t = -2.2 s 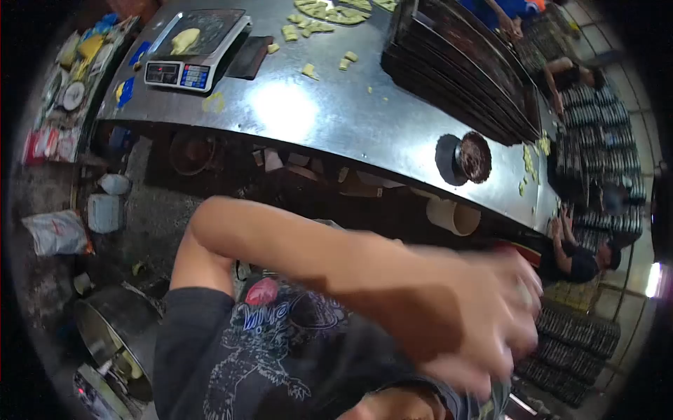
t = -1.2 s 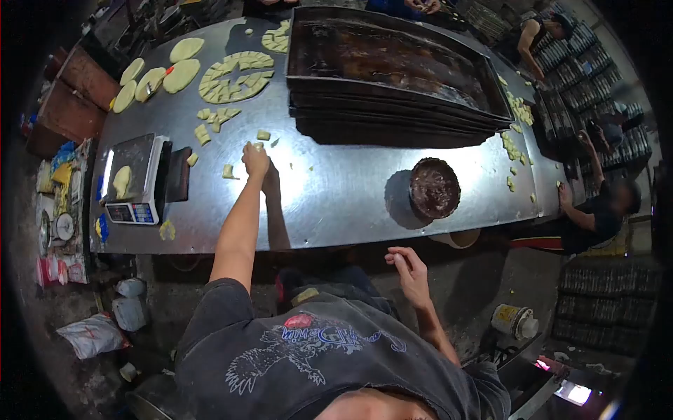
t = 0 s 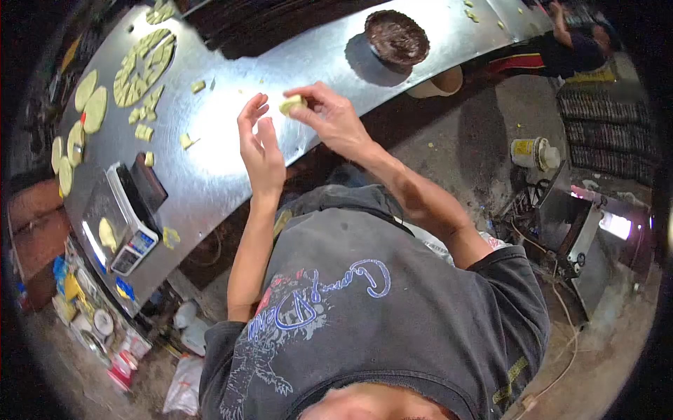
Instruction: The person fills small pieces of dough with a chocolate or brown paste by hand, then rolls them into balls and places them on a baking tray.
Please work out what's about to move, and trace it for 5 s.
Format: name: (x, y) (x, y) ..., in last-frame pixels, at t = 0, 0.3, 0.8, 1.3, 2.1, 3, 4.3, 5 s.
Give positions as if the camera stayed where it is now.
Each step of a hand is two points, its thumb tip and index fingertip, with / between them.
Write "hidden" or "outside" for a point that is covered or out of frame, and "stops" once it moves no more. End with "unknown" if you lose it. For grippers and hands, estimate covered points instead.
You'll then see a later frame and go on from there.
small yellow dough piece: (291, 105) (344, 76) (396, 53) (383, 55) (249, 129) (275, 130) (263, 124) (263, 124)
small yellow dough piece: (186, 141) (186, 141) (186, 141) (186, 141) (186, 141) (186, 141) (186, 141) (185, 198)
left hand: (268, 116)/(266, 100) (349, 108)/(346, 91) (348, 91)/(347, 91) (308, 81)/(302, 80) (230, 138)/(233, 126) (243, 131)/(250, 119) (189, 200)/(208, 180) (182, 248)/(178, 241)
right hand: (291, 115)/(284, 99) (328, 107)/(316, 99) (399, 46)/(396, 47) (385, 38)/(383, 44) (247, 132)/(244, 127) (249, 119)/(251, 115) (252, 141)/(242, 125) (184, 197)/(183, 194)

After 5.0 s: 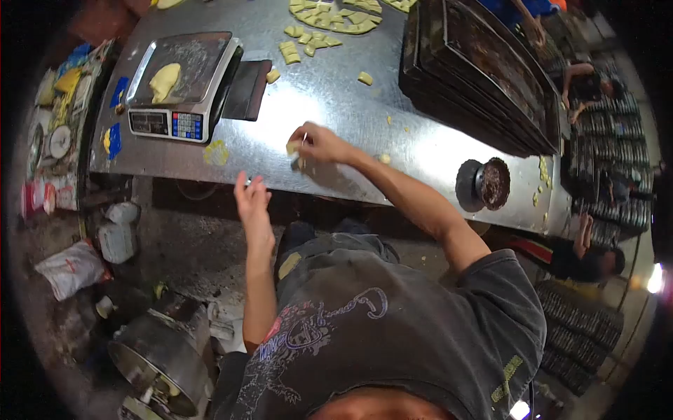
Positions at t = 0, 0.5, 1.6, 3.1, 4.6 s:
small yellow dough piece: (293, 147) (408, 156) (485, 190) (410, 170) (413, 175)
left hand: (258, 184)/(250, 173) (405, 154)/(403, 137) (463, 211)/(463, 194) (427, 164)/(420, 166) (423, 158)/(427, 169)
right hand: (298, 147)/(295, 142) (414, 167)/(407, 156) (490, 193)/(490, 187) (428, 178)/(431, 168) (436, 185)/(436, 166)

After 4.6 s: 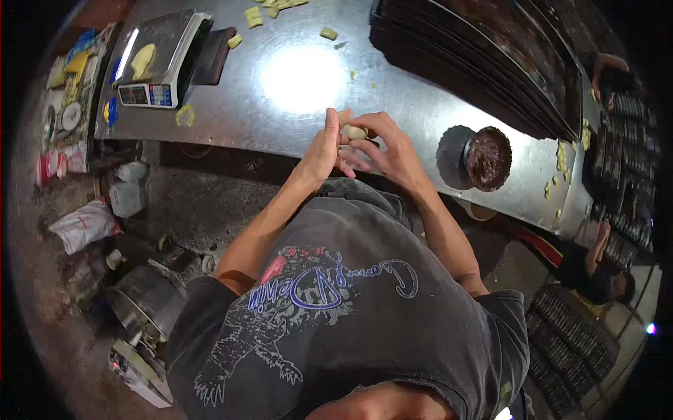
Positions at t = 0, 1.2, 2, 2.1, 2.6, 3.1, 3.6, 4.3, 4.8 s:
small yellow dough piece: (355, 132) (336, 118) stops
small yellow dough piece: (256, 22) (261, 21) (290, 116) (291, 117) (290, 127) (304, 156) (390, 110) (477, 156) (471, 152)
small yellow dough piece: (253, 17) (260, 16) (285, 114) (286, 114) (282, 121) stops
small yellow dough piece: (252, 12) (256, 10) (263, 59) (265, 66) (274, 110) stops
left hand: (329, 108)/(359, 123) (255, 15)/(251, 8) (277, 113)/(284, 99) (278, 116)/(286, 101) (264, 137)/(275, 123) (281, 141)/(284, 117) (397, 93)/(421, 79) (446, 182)/(446, 170) (456, 147)/(456, 142)
right hand: (358, 142)/(357, 118) (317, 71)/(322, 70) (286, 118)/(287, 98) (287, 120)/(290, 103) (294, 136)/(290, 124) (302, 155)/(301, 150) (386, 124)/(392, 107) (475, 167)/(483, 155) (494, 151)/(483, 140)

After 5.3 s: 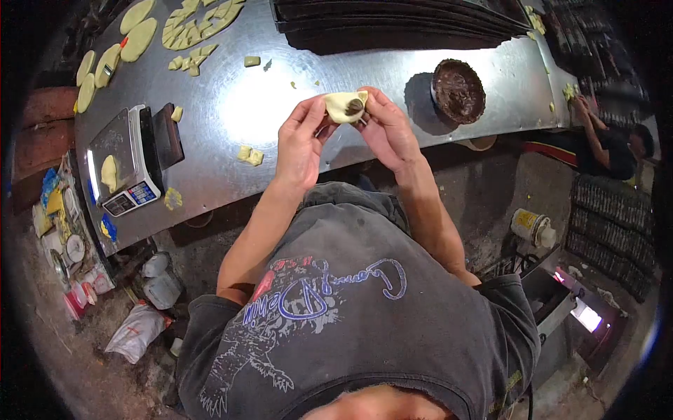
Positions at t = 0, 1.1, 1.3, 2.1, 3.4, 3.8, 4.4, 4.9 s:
small yellow dough piece: (345, 106) (374, 111) (377, 93) (278, 136) (311, 134) stops
small yellow dough piece: (256, 157) (256, 157) (256, 157) (256, 157) (243, 149) (277, 150) (393, 128) (452, 104)
left hand: (319, 103)/(329, 98) (378, 79)/(386, 87) (381, 86)/(391, 84) (232, 122)/(277, 116) (245, 154)/(242, 143) (254, 123)/(257, 109) (426, 141)/(428, 109) (400, 117)/(395, 111)
right hand: (369, 98)/(356, 88) (386, 121)/(390, 102) (385, 95)/(389, 91) (259, 124)/(262, 117) (253, 169)/(249, 163) (276, 161)/(273, 149) (406, 118)/(395, 108) (448, 107)/(448, 102)

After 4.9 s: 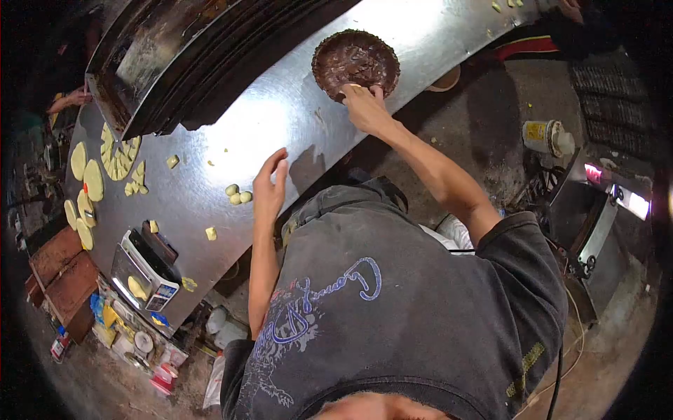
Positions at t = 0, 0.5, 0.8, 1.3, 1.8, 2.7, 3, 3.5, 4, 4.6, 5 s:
small yellow dough piece: (231, 190) (231, 190) (231, 190) (231, 190) (231, 190) (231, 190) (231, 190) (231, 190) (239, 191) (182, 214) (140, 88)
small yellow dough piece: (236, 198) (236, 198) (236, 198) (236, 198) (236, 198) (236, 198) (236, 198) (236, 198) (243, 196) (184, 219) (141, 94)
small yellow dough piece: (246, 196) (246, 196) (246, 196) (246, 196) (246, 196) (246, 196) (246, 196) (246, 196) (246, 195) (189, 216) (166, 159)
small yellow dough piece: (354, 87) (268, 145) (226, 193) (197, 235) (198, 241) (193, 209) (212, 219) (238, 177) (219, 189) (193, 207) (168, 150)
left hand: (284, 161)/(283, 151) (243, 160)/(257, 146) (199, 215)/(207, 205) (190, 260)/(184, 247) (182, 248)/(184, 230) (161, 232)/(195, 213) (174, 244)/(213, 218) (220, 220)/(204, 208) (240, 205)/(232, 194) (187, 239)/(189, 231) (159, 231)/(161, 224)
right hand: (347, 98)/(346, 91) (268, 130)/(256, 136) (216, 185)/(214, 185) (194, 246)/(195, 241) (192, 275)/(186, 268) (187, 228)/(180, 216) (191, 230)/(196, 221) (232, 198)/(229, 186) (242, 200)/(229, 192) (176, 234)/(172, 221) (121, 105)/(116, 61)

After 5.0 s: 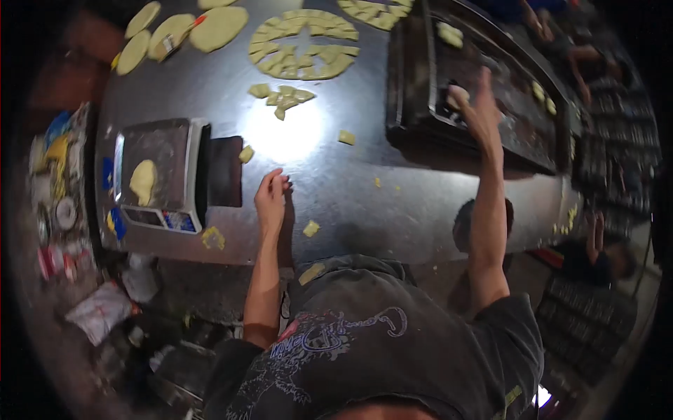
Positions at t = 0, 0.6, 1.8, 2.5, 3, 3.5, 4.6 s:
small yellow dough piece: (422, 170) (463, 106) (463, 106) (463, 106) (463, 106) (463, 106) hidden
small yellow dough piece: (419, 162) (462, 95) (462, 95) (462, 95) (462, 95) (462, 95) hidden
bunch of cut dough pieces: (288, 100) (291, 96) (369, 215) stops
small yellow dough piece: hidden hidden (381, 229) (455, 272) (487, 270) (488, 233) (416, 284)
left hand: (277, 178)/(281, 172) (295, 103)/(295, 86) (365, 252)/(370, 235) (473, 268)/(475, 235) (494, 287)/(508, 261) (477, 249)/(474, 243) (414, 287)/(420, 271)
right hand: (450, 88)/(486, 68) (468, 83)/(490, 74) (383, 234)/(386, 223) (451, 279)/(458, 265) (496, 263)/(493, 253) (494, 228)/(490, 222) (432, 281)/(421, 274)

